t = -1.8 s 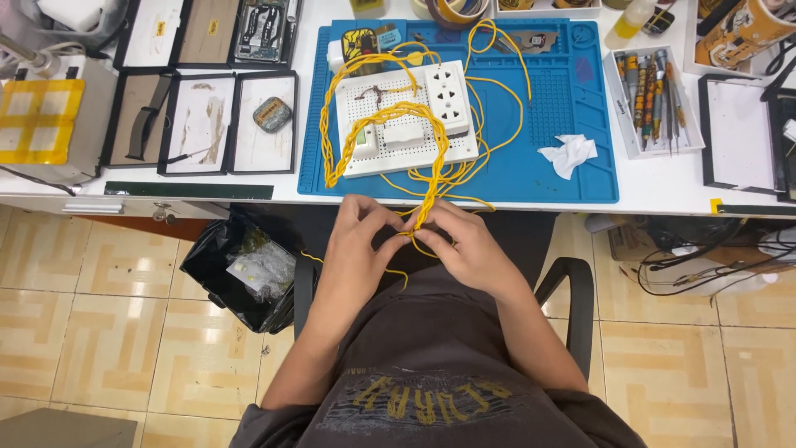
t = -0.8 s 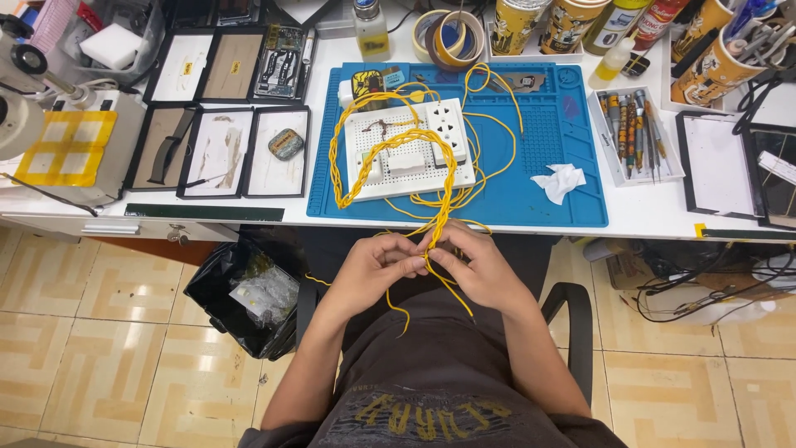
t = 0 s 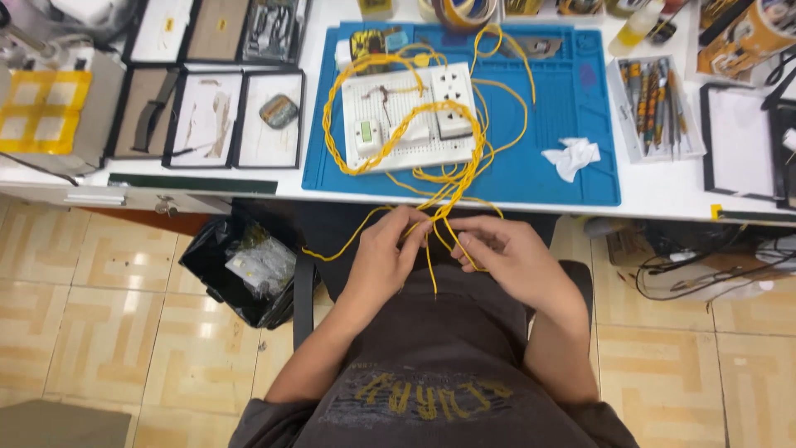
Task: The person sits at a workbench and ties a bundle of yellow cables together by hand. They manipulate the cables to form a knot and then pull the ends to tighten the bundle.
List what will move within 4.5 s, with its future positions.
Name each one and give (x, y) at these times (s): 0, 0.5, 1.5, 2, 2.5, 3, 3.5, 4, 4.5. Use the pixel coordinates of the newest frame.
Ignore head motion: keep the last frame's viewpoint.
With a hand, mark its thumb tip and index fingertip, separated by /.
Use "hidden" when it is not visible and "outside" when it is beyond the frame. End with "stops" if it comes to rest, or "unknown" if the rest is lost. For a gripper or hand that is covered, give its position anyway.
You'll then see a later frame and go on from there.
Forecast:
left hand: (428, 226)/(430, 228) (421, 215)/(421, 216) (410, 210)/(412, 212) (411, 211)/(411, 215) (420, 221)/(420, 222) (416, 223)/(418, 224) (412, 219)/(410, 220) (420, 219)/(421, 221) (426, 218)/(429, 210)
right hand: (465, 239)/(449, 226) (436, 256)/(422, 264) (449, 237)/(431, 227) (427, 230)/(419, 230) (429, 243)/(435, 246) (427, 231)/(422, 231) (433, 237)/(417, 230) (431, 228)/(426, 219) (440, 208)/(425, 199)

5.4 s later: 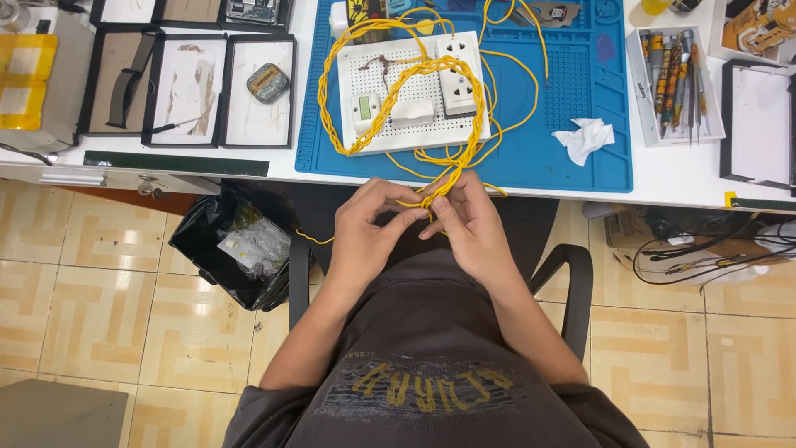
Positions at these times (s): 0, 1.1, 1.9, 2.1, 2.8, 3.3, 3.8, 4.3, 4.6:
braided yellow cable bundle: (450, 63) (450, 63) (455, 65) (455, 66) (456, 65) (457, 60) (463, 81) (465, 84) (470, 79)
left hand: (423, 211)/(421, 194) (413, 200)/(404, 203) (421, 198)/(415, 181) (419, 203)/(413, 194) (418, 205)/(422, 195) (423, 210)/(433, 193) (414, 211)/(429, 204) (416, 206)/(425, 202) (438, 229)/(436, 194)
right hand: (437, 198)/(431, 190) (421, 222)/(413, 196) (423, 209)/(415, 196) (421, 208)/(415, 201) (423, 210)/(427, 201) (433, 202)/(436, 193) (422, 212)/(427, 203) (426, 210)/(428, 205) (440, 197)/(444, 194)

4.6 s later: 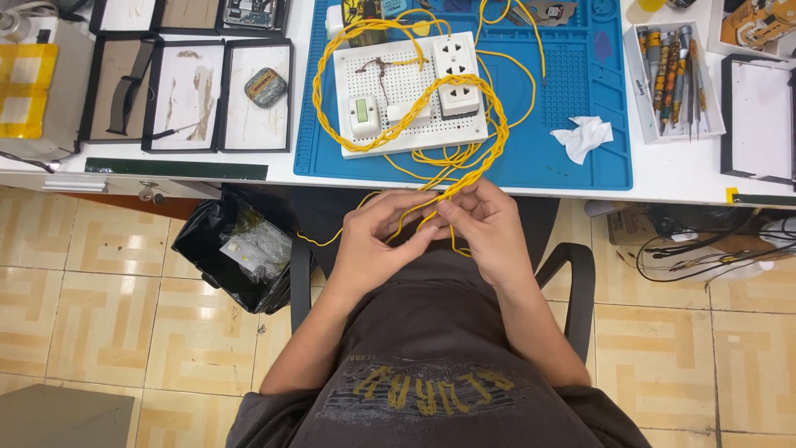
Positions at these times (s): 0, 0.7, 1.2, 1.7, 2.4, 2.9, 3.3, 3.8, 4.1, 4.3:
braided yellow cable bundle: (466, 80) (469, 91) (468, 84) (464, 79) (464, 80) (467, 43) (460, 21) (465, 33) stops
left hand: (437, 230)/(434, 195) (422, 212)/(422, 195) (425, 211)/(427, 193) (429, 207)/(427, 190) (419, 204)/(420, 192) (457, 66)/(452, 45) (447, 110)/(448, 89) (438, 114)/(439, 94) (439, 105)/(445, 98) (436, 108)/(442, 103)
right hand: (438, 198)/(442, 195) (441, 205)/(439, 202) (444, 202)/(440, 197) (435, 216)/(431, 198) (436, 200)/(427, 190) (469, 81)/(464, 54) (455, 101)/(489, 55) (454, 104)/(451, 82) (455, 100)/(456, 71) (451, 106)/(448, 76)

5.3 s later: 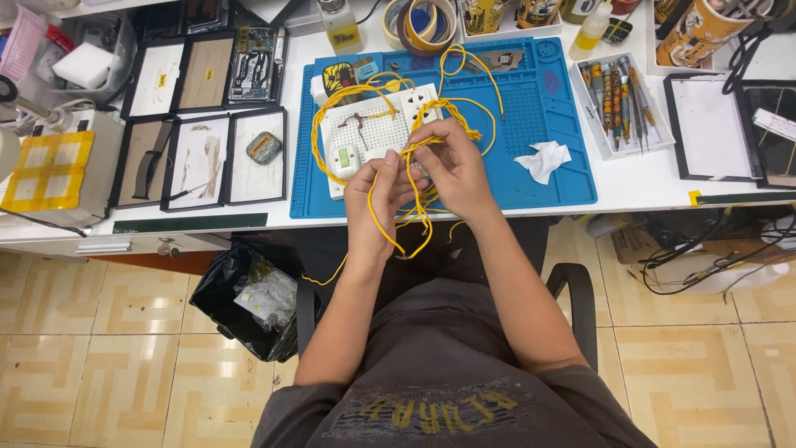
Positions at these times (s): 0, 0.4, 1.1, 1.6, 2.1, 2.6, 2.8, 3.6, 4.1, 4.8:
left hand: (392, 152)/(409, 165) (393, 157)/(414, 168) (411, 182)/(419, 176) (404, 179)/(398, 157) (385, 175)/(384, 153) (413, 180)/(405, 164) (409, 180)/(406, 171) (394, 177)/(391, 172) (397, 183)/(392, 199) (411, 188)/(403, 160)
right hand: (422, 144)/(418, 137) (408, 147)/(398, 142) (428, 137)/(423, 135) (416, 151)/(412, 148) (405, 157)/(395, 149) (411, 148)/(401, 136) (409, 148)/(401, 135) (405, 156)/(396, 140) (402, 158)/(400, 148) (412, 161)/(425, 160)

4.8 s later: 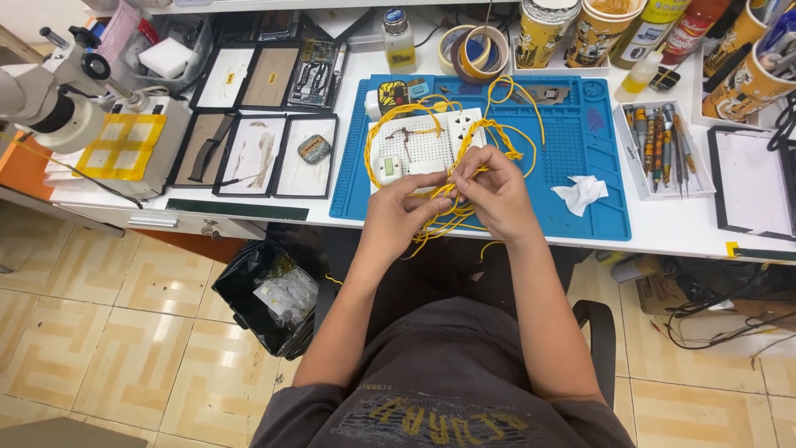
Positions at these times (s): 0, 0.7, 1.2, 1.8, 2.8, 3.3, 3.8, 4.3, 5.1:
braided yellow cable bundle: (483, 123) (460, 120) (462, 142) (460, 146) (461, 169) (466, 176) (464, 174) (481, 140) (491, 140)
left hand: (450, 203)/(446, 176) (425, 182)/(417, 176) (429, 187)/(426, 181) (429, 199)/(419, 179) (442, 191)/(444, 175) (449, 201)/(454, 185) (448, 194)/(456, 181) (440, 200)/(442, 187) (436, 193)/(434, 189)
right hand: (455, 177)/(467, 177) (446, 168)/(446, 158) (454, 173)/(453, 166) (455, 177)/(460, 173) (470, 163)/(476, 165) (478, 163)/(484, 170) (472, 166)/(477, 160) (451, 177)/(451, 169) (458, 179)/(457, 161)

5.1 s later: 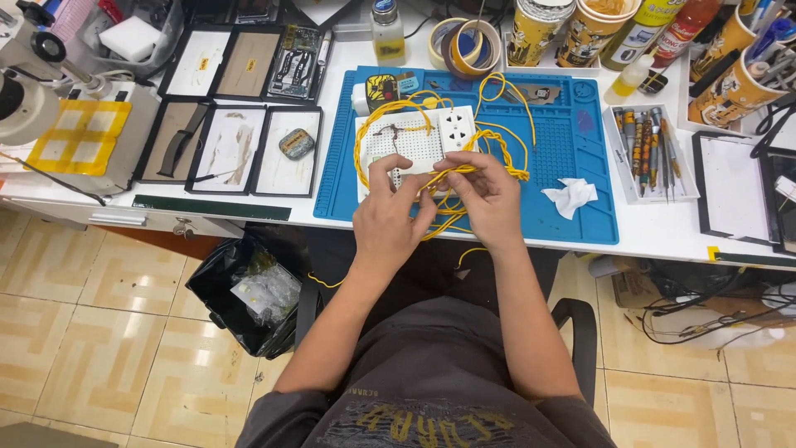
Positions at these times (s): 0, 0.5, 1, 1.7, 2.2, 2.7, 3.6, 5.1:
braided yellow cable bundle: (485, 134) (485, 134) (489, 136) (493, 140) (487, 140) (507, 186) (476, 237) (438, 282)
left hand: (426, 189)/(424, 185) (426, 190)/(419, 167) (442, 196)/(442, 170) (391, 221)/(403, 205) (419, 214)/(423, 179) (482, 301)/(471, 228) (400, 311)/(395, 318) (419, 216)/(429, 183)
right hand: (450, 175)/(449, 156) (451, 177)/(451, 155) (462, 179)/(464, 166) (479, 168)/(486, 161) (458, 185)/(462, 178) (460, 299)/(447, 297) (531, 250)/(525, 227) (452, 290)/(447, 272)

